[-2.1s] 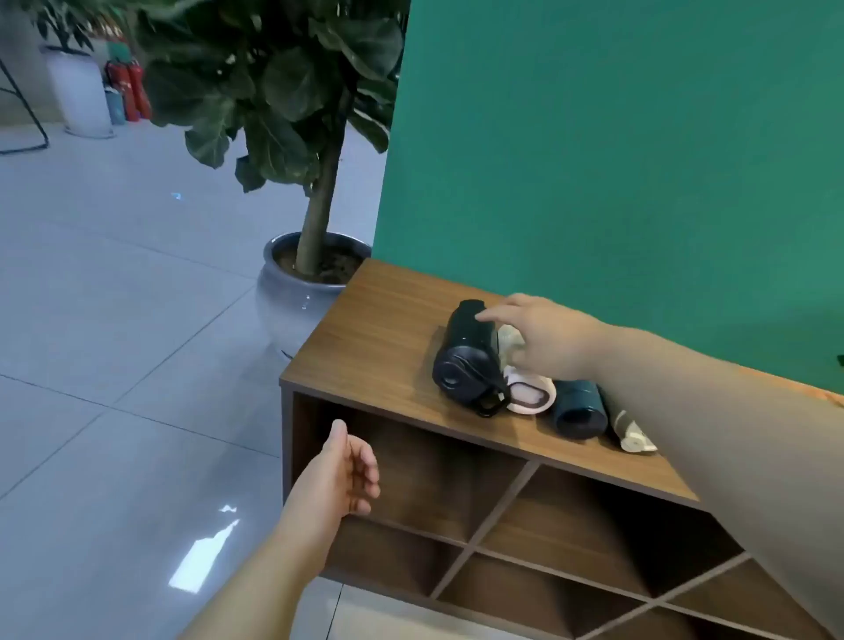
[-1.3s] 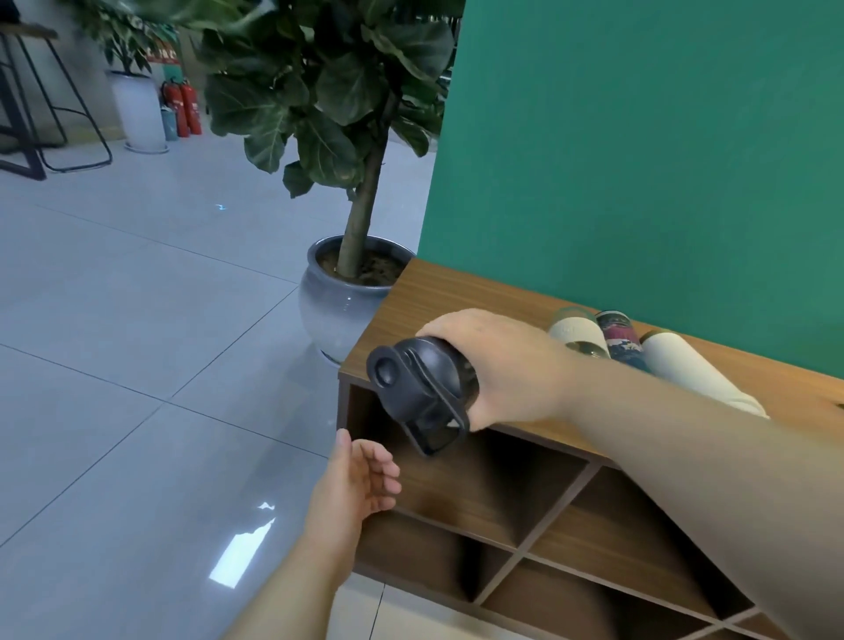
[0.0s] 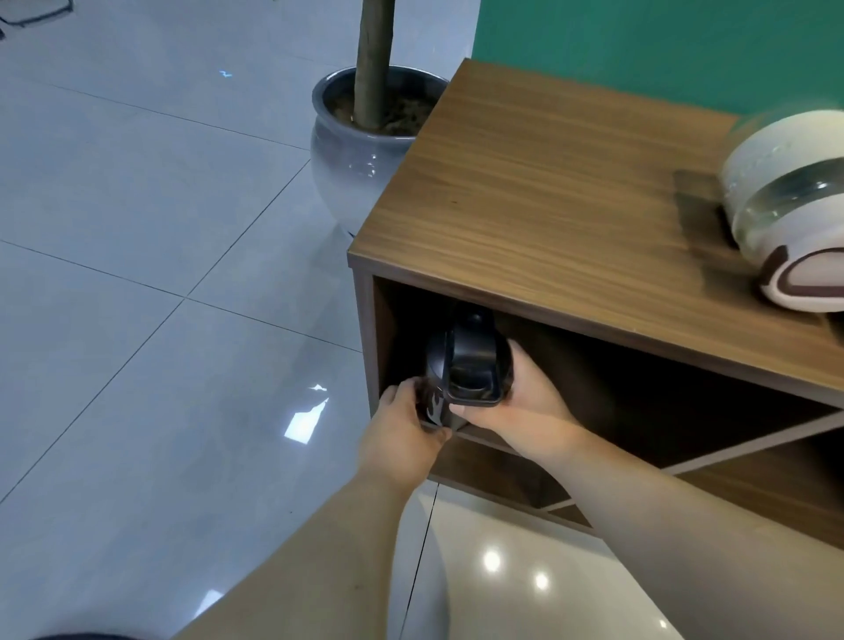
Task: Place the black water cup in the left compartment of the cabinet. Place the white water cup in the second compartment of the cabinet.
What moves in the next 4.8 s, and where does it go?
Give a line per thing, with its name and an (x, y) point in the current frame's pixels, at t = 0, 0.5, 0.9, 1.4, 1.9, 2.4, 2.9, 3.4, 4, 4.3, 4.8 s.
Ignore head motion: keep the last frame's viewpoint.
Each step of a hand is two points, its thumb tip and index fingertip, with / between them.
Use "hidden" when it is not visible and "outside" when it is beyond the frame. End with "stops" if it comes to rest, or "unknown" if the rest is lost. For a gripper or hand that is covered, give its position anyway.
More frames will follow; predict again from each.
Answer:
glass water cup with white sleeve and lid: (795, 209) (795, 209) (795, 209) (795, 209) (795, 209) (795, 209) (818, 235) (697, 505) (582, 428) (576, 419) (573, 407)
left hand: (449, 425)/(426, 382) (446, 423)/(422, 382) (441, 421)/(423, 378) (456, 431)/(410, 365) (563, 497)/(531, 456) (656, 517)/(650, 487) (635, 492)/(583, 388) (681, 630)/(656, 468) (574, 495)/(558, 420) (569, 474)/(547, 406) (554, 458)/(515, 404)
right hand: (443, 407)/(465, 345) (445, 420)/(467, 361) (443, 419)/(465, 362) (445, 435)/(494, 359) (698, 478)/(711, 422) (777, 234)/outside outside (716, 591)/(840, 393) (577, 457)/(618, 378) (567, 443)/(610, 376) (564, 430)/(607, 365)

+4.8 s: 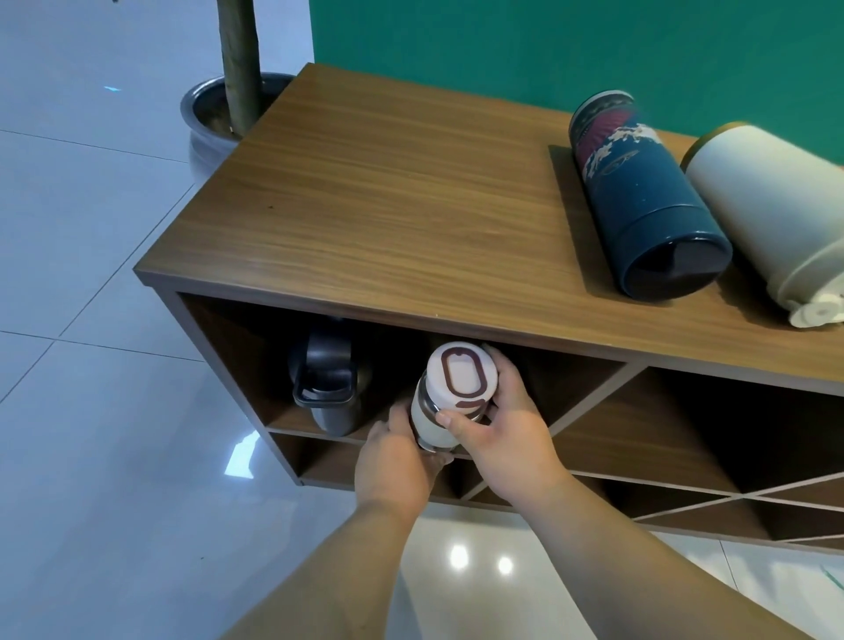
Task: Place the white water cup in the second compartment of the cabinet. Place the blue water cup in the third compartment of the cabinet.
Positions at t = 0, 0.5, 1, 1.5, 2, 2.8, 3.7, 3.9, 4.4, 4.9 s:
blue patterned thermos: (644, 195) (644, 195) (644, 195) (644, 195) (644, 195) outside (645, 447) (639, 432) (624, 419) (617, 420)
left hand: (446, 447)/(407, 401) (437, 440)/(413, 390) (447, 457)/(403, 384) (506, 503)/(487, 453) (552, 542)/(559, 504) outside/(576, 492) (626, 505)/(594, 453) (629, 499)/(600, 448) (602, 469)/(568, 427) (588, 463)/(549, 408)
right hand: (439, 420)/(475, 351) (438, 415)/(480, 355) (437, 448)/(518, 361) (670, 441)/(672, 381) (653, 198)/(731, 238) outside (667, 501)/(687, 430) (648, 477)/(660, 422) (629, 447)/(647, 398) (628, 443)/(640, 388)

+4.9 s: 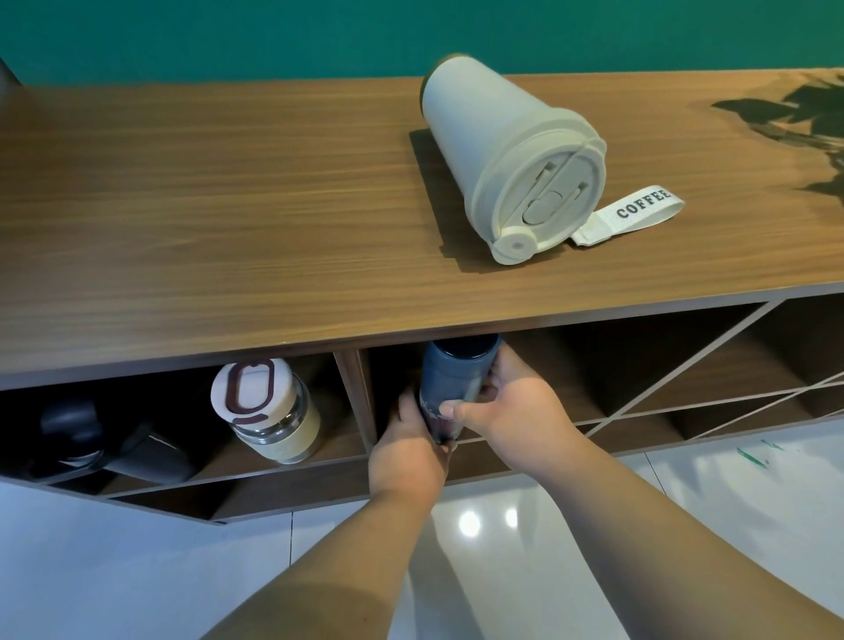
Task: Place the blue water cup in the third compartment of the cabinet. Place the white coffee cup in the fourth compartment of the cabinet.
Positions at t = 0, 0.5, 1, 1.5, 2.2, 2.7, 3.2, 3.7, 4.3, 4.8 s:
white coffee tumbler with strap: (510, 156) (510, 156) (510, 156) (510, 156) (617, 194) (676, 495) (590, 407) (583, 374) (567, 368) (573, 367)
left hand: (450, 432)/(408, 387) (445, 433)/(410, 383) (448, 452)/(435, 455) (467, 456)/(454, 490) (468, 458)/(454, 411) (667, 608)/(597, 455) (611, 496)/(556, 413) (560, 444)/(526, 391) (550, 425)/(510, 383) (551, 427)/(509, 380)
right hand: (439, 413)/(459, 350) (432, 410)/(463, 344) (555, 410)/(533, 387) (469, 179)/(647, 140) (704, 176)/outside outside/(790, 360) (600, 460)/(625, 353) (585, 409)/(630, 327) (568, 398)/(609, 319) (583, 389)/(602, 311)

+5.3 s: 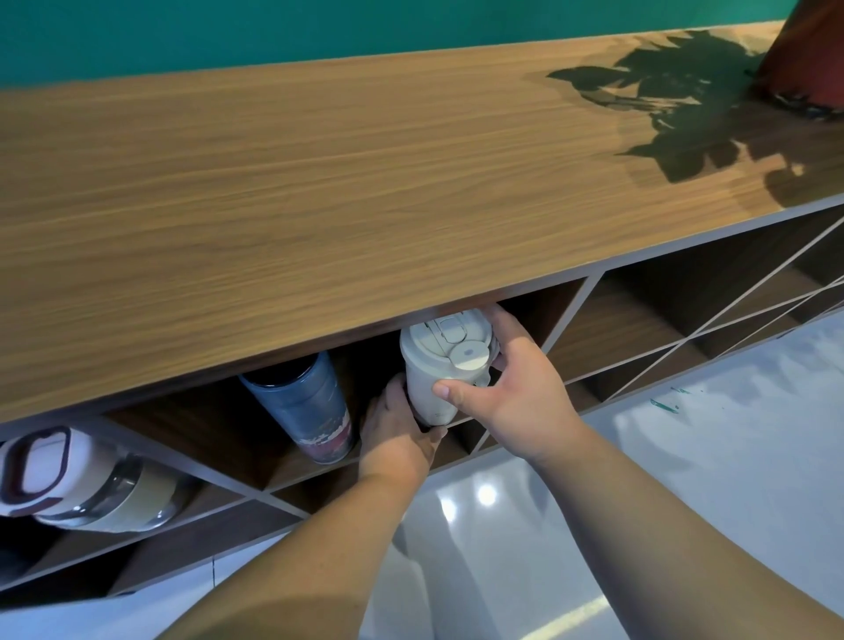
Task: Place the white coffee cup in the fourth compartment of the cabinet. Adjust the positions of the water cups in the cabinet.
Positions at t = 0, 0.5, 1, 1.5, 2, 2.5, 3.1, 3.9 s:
left hand: (442, 425)/(398, 377) (473, 415)/(396, 347) (450, 409)/(411, 356) (448, 408)/(408, 352) (406, 518)/(386, 467) (322, 442)/(249, 393) (310, 437)/(280, 388) (315, 438)/(279, 388)
right hand: (435, 388)/(456, 306) (440, 393)/(465, 296) (438, 380)/(457, 307) (438, 383)/(457, 307) (423, 405)/(438, 322) (267, 418)/(329, 326) (265, 407)/(317, 349) (258, 416)/(312, 356)

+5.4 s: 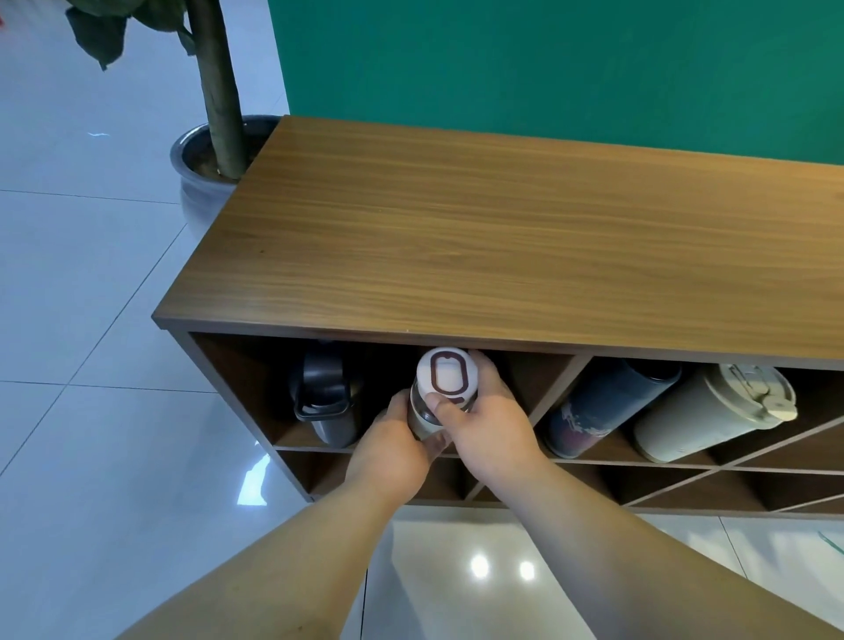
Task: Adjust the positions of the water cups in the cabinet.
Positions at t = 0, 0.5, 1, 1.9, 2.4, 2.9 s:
left hand: (446, 430)/(426, 392) (442, 429)/(422, 392) (440, 433)/(406, 385) (341, 427)/(297, 386) (344, 428)/(308, 392) (346, 429)/(310, 398)
right hand: (431, 397)/(459, 352) (430, 400)/(460, 357) (423, 407)/(471, 352) (313, 424)/(367, 338) (309, 412)/(352, 337) (322, 417)/(356, 339)

